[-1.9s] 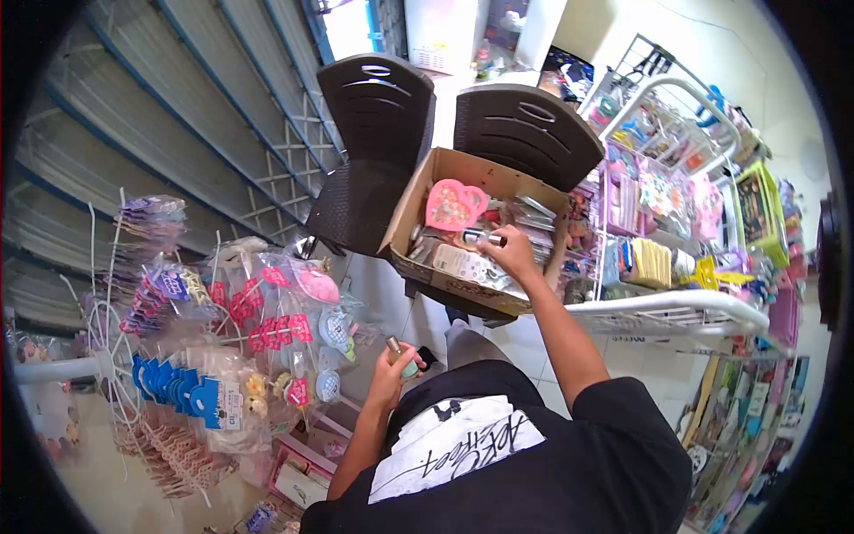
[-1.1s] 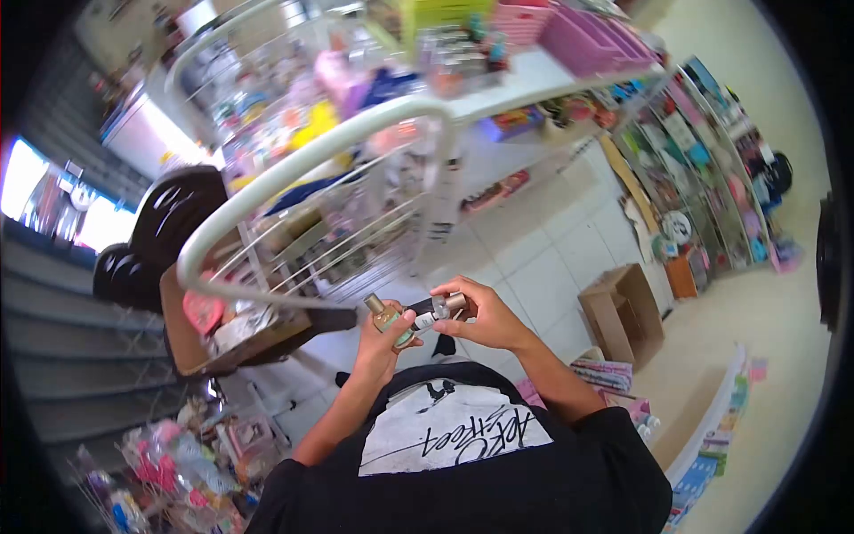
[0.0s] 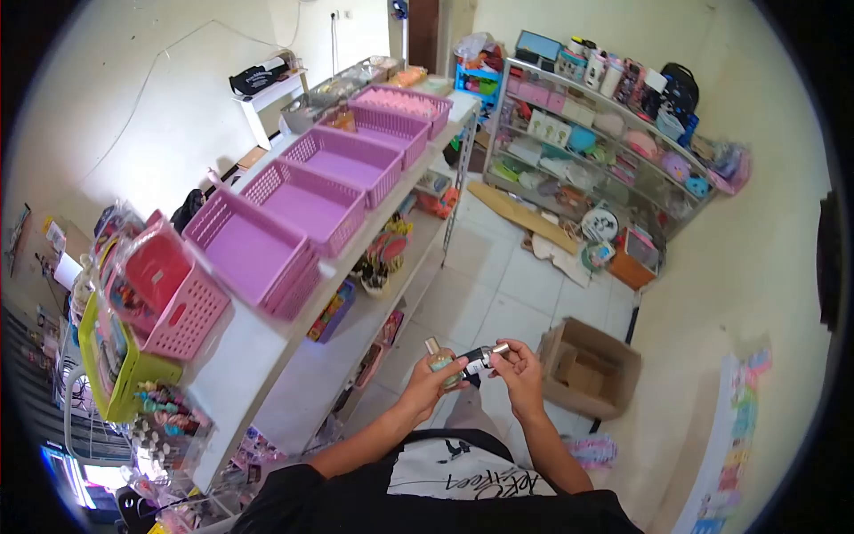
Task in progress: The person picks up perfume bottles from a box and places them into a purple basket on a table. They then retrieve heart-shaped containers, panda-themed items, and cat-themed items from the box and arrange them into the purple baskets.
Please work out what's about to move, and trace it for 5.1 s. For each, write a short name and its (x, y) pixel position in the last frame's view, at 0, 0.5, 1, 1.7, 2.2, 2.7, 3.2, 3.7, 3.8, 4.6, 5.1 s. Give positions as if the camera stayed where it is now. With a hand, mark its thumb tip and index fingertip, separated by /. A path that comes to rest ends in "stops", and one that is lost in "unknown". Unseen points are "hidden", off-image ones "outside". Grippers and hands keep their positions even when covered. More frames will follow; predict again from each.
green-label perfume bottle: (443, 366) (436, 219) (428, 188) (432, 164) (397, 116) (371, 91) (362, 127) stops
dark perfume bottle with white label: (480, 359) (478, 170) (363, 99) (352, 121) (373, 77) (373, 77) (356, 116) (354, 126) (353, 127) (348, 138) (348, 138)
left hand: (461, 360)/(456, 357) (465, 199)/(448, 197) (447, 168)/(439, 166) (447, 137)/(437, 136) (423, 105)/(372, 104) (359, 97)/(335, 93) (351, 124)/(341, 119) (350, 126)/(341, 119) (351, 125)/(341, 120) (474, 116)/(473, 118) (543, 379)/(535, 383)
right hand: (495, 355)/(500, 340) (491, 177)/(480, 158) (371, 107)/(357, 91) (357, 124)/(340, 118) (424, 82)/(387, 80) (388, 77)/(368, 73) (370, 114)/(357, 111) (370, 115)/(351, 111) (371, 115)/(352, 112) (496, 120)/(481, 121) (501, 261)/(495, 261)

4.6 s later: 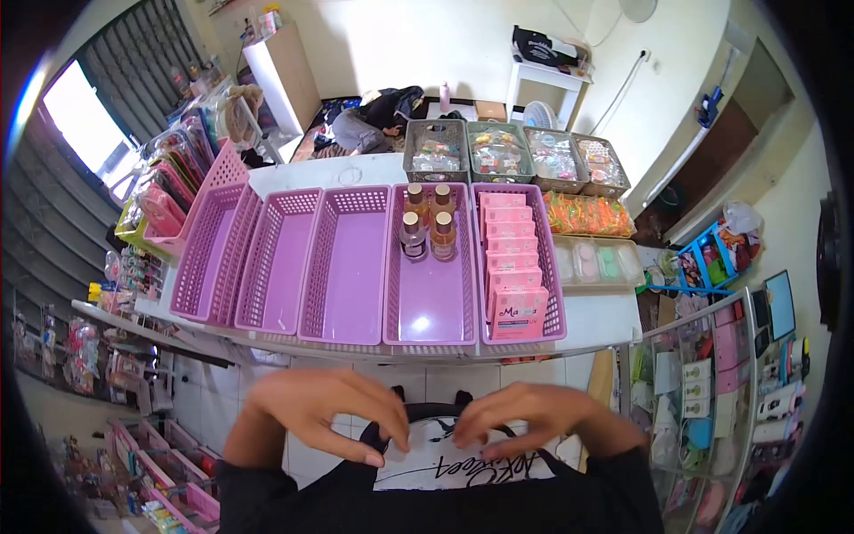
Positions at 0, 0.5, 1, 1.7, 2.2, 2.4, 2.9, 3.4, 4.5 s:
pink heart-shaped container: hidden hidden (137, 296) (137, 296) (137, 296) (137, 296) (141, 294) (138, 293) (130, 317)
left hand: (384, 458)/(403, 451) (371, 516)/(371, 509) (294, 500)/(302, 500) (261, 501)/(261, 501) (184, 468)/(188, 470) (162, 443)/(167, 446) (125, 369)/(130, 370) (119, 353)/(122, 353) (116, 347)/(119, 347)
right hand: (490, 460)/(463, 444) (491, 439)/(495, 430) (352, 420)/(357, 418) (217, 395)/(222, 391) (134, 381)/(139, 381) (97, 318)/(100, 320) (140, 296)/(147, 285) (136, 295)/(145, 284) (150, 290)/(150, 287)

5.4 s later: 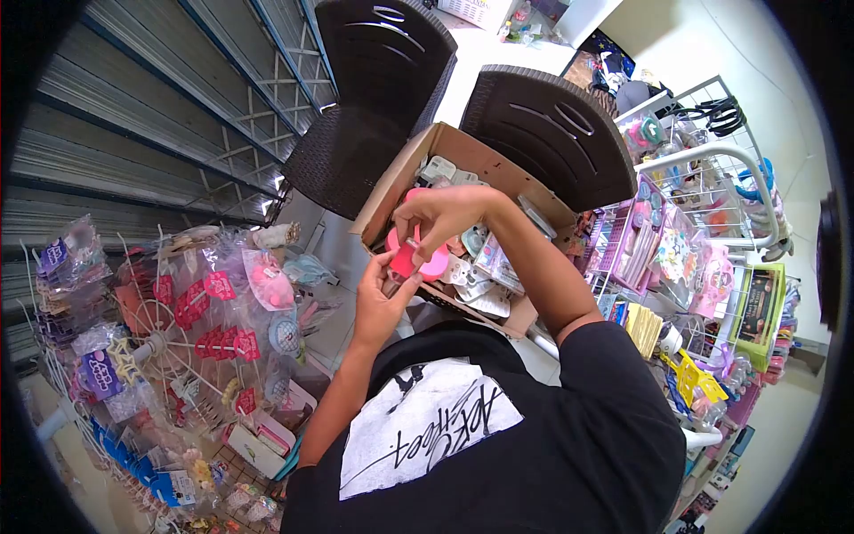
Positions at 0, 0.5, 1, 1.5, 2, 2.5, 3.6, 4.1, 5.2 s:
red-label perfume bottle: (402, 264) (398, 311) (386, 332) (381, 365) (397, 436) (540, 455) (686, 454) (720, 440) (746, 428)
dark perfume bottle with white label: hidden hidden hidden (476, 197) (468, 404) (567, 464) (695, 470) (755, 431) (754, 421)
left hand: (421, 279)/(403, 248) (406, 325)/(400, 290) (398, 351)/(389, 315) (395, 387)/(391, 355) (400, 466)/(408, 441) (544, 478)/(552, 460) (690, 463)/(688, 460) (721, 450)/(724, 445) (747, 439)/(752, 429)
right hand: (419, 262)/(406, 246) (483, 229)/(484, 225) (484, 232)/(477, 224) (478, 202)/(497, 174) (487, 397)/(479, 373) (579, 456)/(570, 449) (698, 471)/(699, 461) (756, 428)/(759, 421) (753, 436)/(758, 427)

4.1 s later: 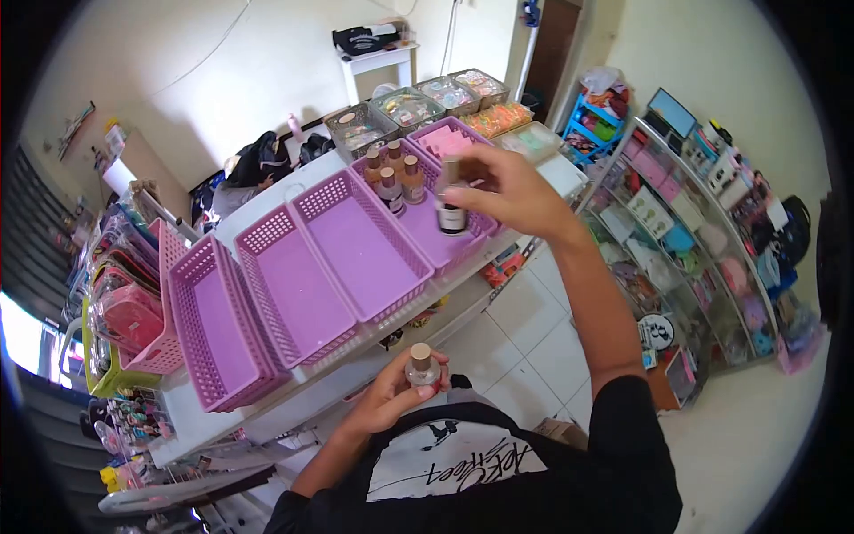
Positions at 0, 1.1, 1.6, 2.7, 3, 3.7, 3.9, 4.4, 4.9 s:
red-label perfume bottle: (422, 370) (426, 250) (422, 191) (438, 188) (434, 208) (432, 205) (435, 202) (434, 202) hidden
dark perfume bottle with white label: (451, 200) (426, 200) (426, 200) (426, 200) (421, 204) (415, 212) (414, 211) (410, 215) hidden
left hand: (433, 390)/(445, 359) (456, 255)/(427, 226) (439, 187)/(400, 177) (417, 207)/(398, 181) (418, 209)/(407, 185) (414, 209)/(409, 188) (417, 206)/(410, 184) (428, 399)/(430, 395) outside
right hand: (452, 186)/(447, 166) (464, 211)/(431, 186) (457, 175)/(414, 150) (462, 182)/(438, 166) (459, 210)/(434, 199) (447, 203)/(428, 184) (457, 200)/(433, 179) (481, 376)/(456, 376) (400, 458)/(406, 454)

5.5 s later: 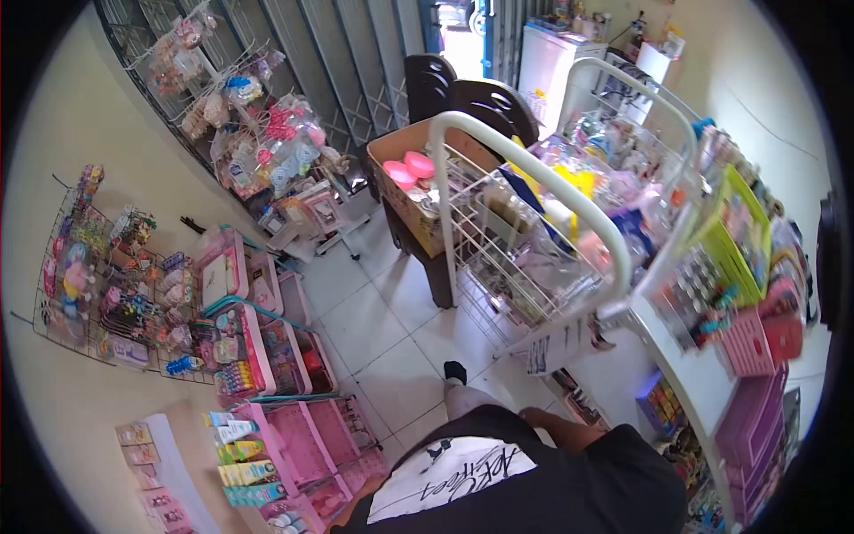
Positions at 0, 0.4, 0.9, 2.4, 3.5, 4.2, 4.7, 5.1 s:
pale pink perfume bottle: hidden hidden hidden hidden (333, 156) (335, 162) (364, 203) (477, 369)
navy perfume bottle: hidden hidden hidden hidden hidden (399, 144) (376, 230) (480, 407)
left hand: (397, 473)/(390, 476) (367, 369)/(377, 381) (334, 203)/(344, 213) unknown
right hand: (512, 427)/(515, 424) (428, 314)/(431, 318) (383, 185)/(385, 187) (431, 177)/(435, 179) (423, 160)/(437, 164) (398, 146)/(405, 143) (364, 230)/(380, 223) (471, 412)/(483, 399)

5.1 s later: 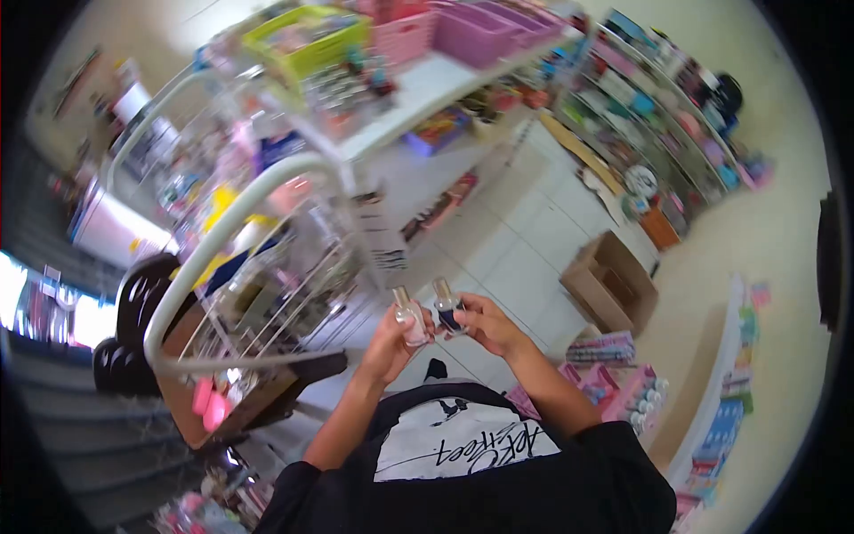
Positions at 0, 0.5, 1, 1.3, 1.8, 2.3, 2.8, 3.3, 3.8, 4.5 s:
pale pink perfume bottle: (410, 318) (532, 195) (574, 126) (577, 99) (565, 56) (561, 39) (559, 2) outside (551, 19) (550, 21)
navy perfume bottle: (448, 308) (572, 207) (597, 139) (599, 100) (561, 12) (543, 23) (552, 16) (561, 9) (548, 18) (546, 20)
left hand: (414, 321)/(424, 307) (529, 187)/(541, 191) (577, 124)/(579, 128) (584, 96)/(580, 102) (575, 58)/(567, 58) (571, 39)/(560, 41) (566, 11)/(548, 4) (564, 10)/outside (550, 18)/(543, 14) (548, 21)/(542, 15)
right hand: (456, 315)/(439, 306) (588, 199)/(561, 197) (604, 135)/(591, 134) (604, 99)/(596, 96) (566, 13)/(557, 6) (550, 23)/(538, 18) (573, 4)/outside (568, 0)/outside (556, 21)/(547, 15) (556, 23)/(548, 19)

